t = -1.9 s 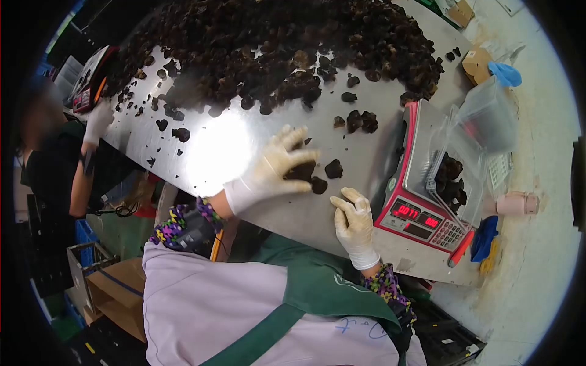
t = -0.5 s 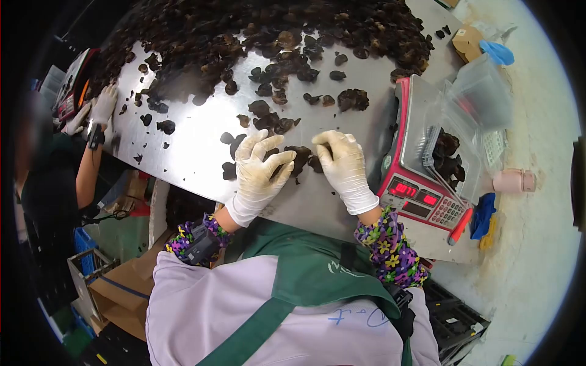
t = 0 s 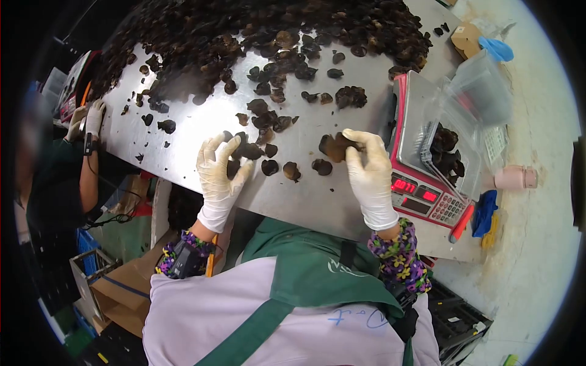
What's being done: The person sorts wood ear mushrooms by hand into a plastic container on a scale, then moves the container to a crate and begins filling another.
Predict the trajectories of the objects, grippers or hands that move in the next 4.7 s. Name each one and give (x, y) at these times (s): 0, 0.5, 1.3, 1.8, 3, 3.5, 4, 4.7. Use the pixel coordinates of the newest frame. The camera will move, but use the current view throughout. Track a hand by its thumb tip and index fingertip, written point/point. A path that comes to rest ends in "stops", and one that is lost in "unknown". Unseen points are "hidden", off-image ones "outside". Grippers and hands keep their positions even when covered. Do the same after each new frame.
large brown wood ear mushroom: (335, 146) (359, 170) hidden hidden hidden hidden hidden hidden
handful of dark wood ear mushrooms: (249, 142) (271, 126) (305, 103) (464, 169) hidden hidden hidden hidden
ruffled clump of wood ear mushrooms: (351, 96) (351, 96) (351, 96) (351, 96) (351, 96) (355, 97) (361, 122) (349, 142)
small brown wood ear piece: (291, 171) (291, 171) (291, 171) hidden (298, 150) hidden hidden hidden
left hand: (246, 161)/(237, 142) (284, 141)/(285, 112) (320, 104)/(325, 90) (463, 181)/(475, 167) (304, 155)/(311, 138) (349, 117)/(354, 103) (364, 137)/(373, 125) (331, 97)/(347, 91)
right hand: (350, 149)/(347, 135) (356, 174)/(351, 159) (479, 185)/(484, 178) (482, 210)/(489, 202) (354, 192)/(352, 180) (405, 205)/(409, 196) (435, 219)/(438, 212) (408, 214)/(411, 206)

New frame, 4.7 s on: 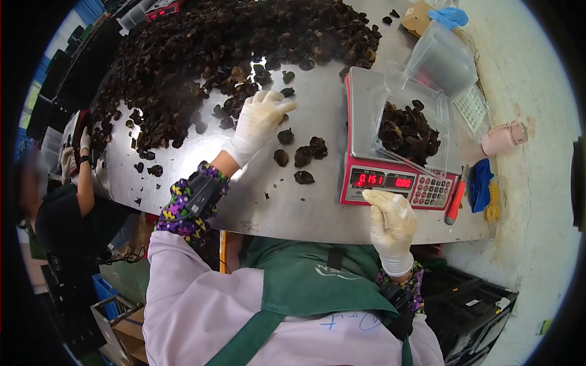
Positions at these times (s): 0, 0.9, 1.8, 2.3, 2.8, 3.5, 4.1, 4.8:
ruffled clump of wood ear mushrooms: (311, 151) (311, 151) (311, 151) (311, 151) (301, 158) (287, 167) (431, 135) hidden
left hand: (281, 115)/(294, 105) (187, 111)/(185, 110) (78, 216)/(78, 218) (74, 224)/(74, 221) (75, 224)/(74, 222) (76, 222)/(75, 220) (84, 223)/(83, 220) (80, 203)/(67, 191)
right hand: (369, 204)/(368, 195) (377, 212)/(373, 204) (324, 217)/(313, 205) (326, 159)/(317, 135) (275, 161)/(287, 122) (289, 173)/(288, 158) (436, 127)/(444, 115) (470, 152)/(467, 143)

